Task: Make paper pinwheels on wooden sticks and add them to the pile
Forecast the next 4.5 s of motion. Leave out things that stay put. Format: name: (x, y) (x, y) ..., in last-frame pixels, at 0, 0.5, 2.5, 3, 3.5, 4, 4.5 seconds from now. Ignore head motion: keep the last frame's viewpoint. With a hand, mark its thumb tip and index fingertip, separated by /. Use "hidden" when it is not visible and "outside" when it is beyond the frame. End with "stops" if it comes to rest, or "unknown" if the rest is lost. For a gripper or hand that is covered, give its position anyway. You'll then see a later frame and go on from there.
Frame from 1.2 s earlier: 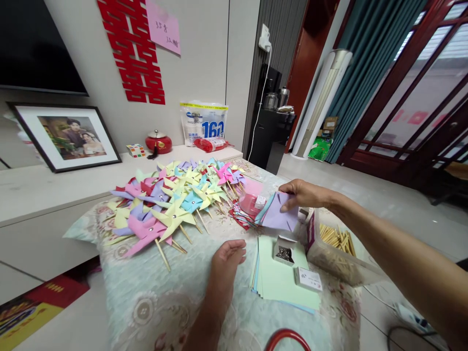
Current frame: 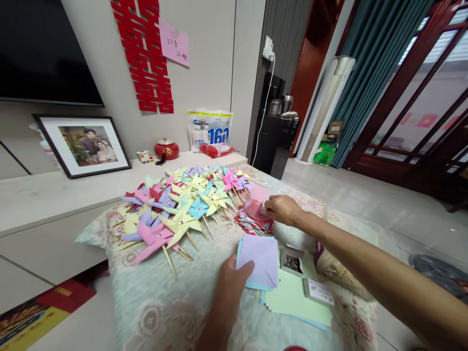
stack of pastel paper squares: (258, 261) (258, 263) hidden hidden (259, 263) (243, 249) (244, 192)
clear round plastic lid: (258, 208) (267, 190) (266, 197) stops
right hand: (269, 212)/(269, 214) (273, 195)/(275, 195) (254, 220)/(260, 214) (253, 218)/(258, 216) (254, 218)/(258, 216) (256, 217)/(258, 210) (257, 219)/(258, 208)

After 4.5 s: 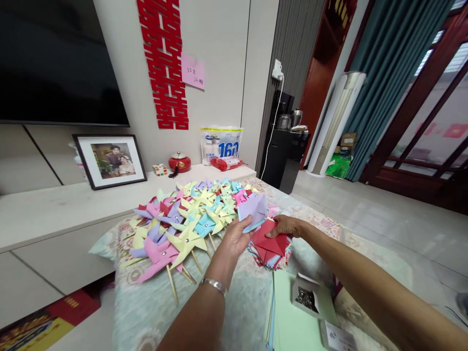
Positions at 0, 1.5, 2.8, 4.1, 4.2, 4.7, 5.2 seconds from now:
stack of pastel paper squares: (253, 211) (260, 262) (303, 248) stops
stack of red paper squares: (269, 245) (299, 251) (280, 251) stops
small white pin box: hidden (285, 216) (285, 216) (282, 216) (280, 216) (276, 214) (304, 247)
left hand: (254, 216)/(250, 210) (260, 268)/(253, 255) (268, 268)/(264, 261) (269, 270)/(265, 267) stops
right hand: (266, 240)/(268, 227) (297, 247)/(295, 233) (300, 241)/(293, 234) (282, 212)/(283, 209) (281, 213)/(282, 209) (282, 222)/(281, 216) (291, 210)/(293, 208)

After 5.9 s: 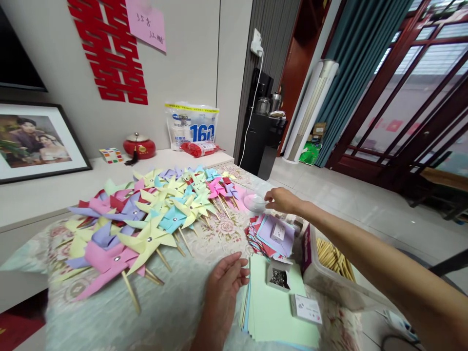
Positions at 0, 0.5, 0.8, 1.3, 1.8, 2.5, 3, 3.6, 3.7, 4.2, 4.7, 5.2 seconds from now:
clear round plastic lid: (255, 203) (264, 187) (277, 200) (277, 199) (280, 203) stops
small white pin box: (279, 232) (279, 232) (279, 232) (279, 232) (279, 232) (279, 232) (279, 232) (278, 231) (278, 231) (278, 230) (278, 224) (266, 233)
left hand: (244, 259)/(241, 256) (244, 258)/(241, 255) (244, 259)/(241, 256) (246, 260)/(241, 256) (245, 267)/(239, 258) (232, 285)/(230, 273) (230, 287)/(234, 277) (226, 285)/(232, 275) stops
right hand: (267, 209)/(266, 203) (270, 193)/(270, 189) (281, 197)/(282, 193) (281, 193)/(279, 191) outside outside (290, 316)/(279, 315) (279, 264)/(275, 267) (286, 244)/(282, 242) (280, 244)/(282, 233) (282, 233)/(281, 226) (270, 243)/(270, 233)

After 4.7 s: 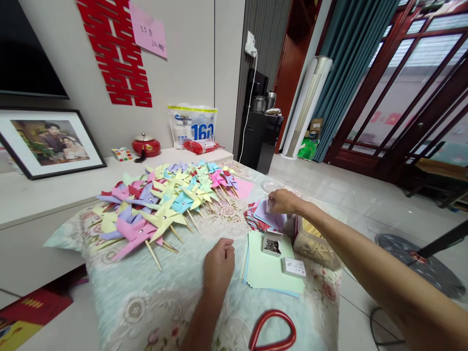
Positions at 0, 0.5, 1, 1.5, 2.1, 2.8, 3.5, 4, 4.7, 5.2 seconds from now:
small white pin box: (271, 205) (260, 212) (267, 201) (253, 228) (256, 242) stops
purple paper square: hidden hidden hidden hidden hidden (266, 211) (263, 209) (265, 210) (273, 199) (268, 194)
right hand: (273, 210)/(273, 206) (263, 218)/(263, 211) (269, 205)/(272, 201) (256, 237)/(255, 228) (259, 255)/(258, 240) (272, 216)/(274, 210) (267, 221)/(271, 214) (269, 215)/(271, 214) (277, 197)/(277, 200) (276, 189)/(275, 191)

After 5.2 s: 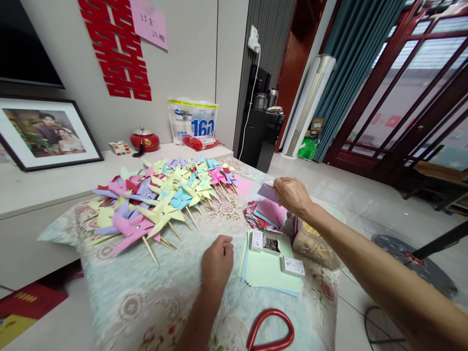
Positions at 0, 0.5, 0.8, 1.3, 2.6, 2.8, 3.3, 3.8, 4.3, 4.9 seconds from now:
purple paper square: (269, 192) (245, 211) (234, 222) (231, 232) (221, 246) (217, 256) (208, 265) (212, 259) stops
left hand: (226, 246)/(232, 241) (223, 227)/(226, 227) (222, 228)/(226, 226) (229, 233)/(227, 227) (221, 245)/(221, 238) (217, 254)/(217, 244) (188, 285)/(198, 261) (201, 268)/(200, 258) (205, 273)/(210, 265) (223, 288)/(219, 269)
right hand: (277, 187)/(276, 189) (255, 202)/(260, 207) (244, 213)/(251, 218) (236, 229)/(238, 220) (239, 243)/(228, 224) (234, 251)/(222, 253) (222, 268)/(213, 254) (222, 257)/(218, 234) (221, 258)/(220, 260) (223, 259)/(219, 262)

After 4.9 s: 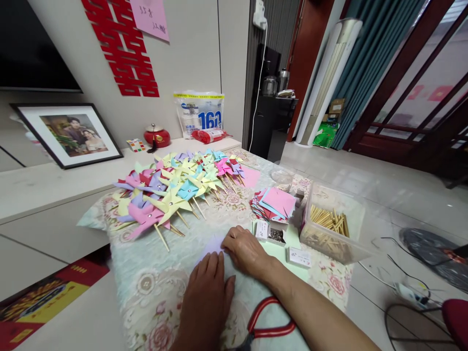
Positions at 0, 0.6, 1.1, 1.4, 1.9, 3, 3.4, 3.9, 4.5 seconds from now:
small white pin box: (262, 229) (261, 229) (260, 229) (256, 229) (275, 193) (272, 199) stops
left hand: (226, 274)/(223, 256) (225, 270)/(223, 255) (226, 270)/(223, 255) (225, 269)/(223, 255) (224, 269)/(223, 255) (223, 271)/(222, 254) (222, 272)/(220, 255) (215, 269)/(217, 253) (207, 267)/(214, 252)
right hand: (227, 247)/(223, 250) (250, 231)/(244, 231) (263, 237)/(257, 221) (262, 237)/(253, 225) (277, 196)/(268, 183) (229, 238)/(227, 239) (227, 242)/(225, 236) (227, 241)/(225, 233) (224, 239)/(223, 232)

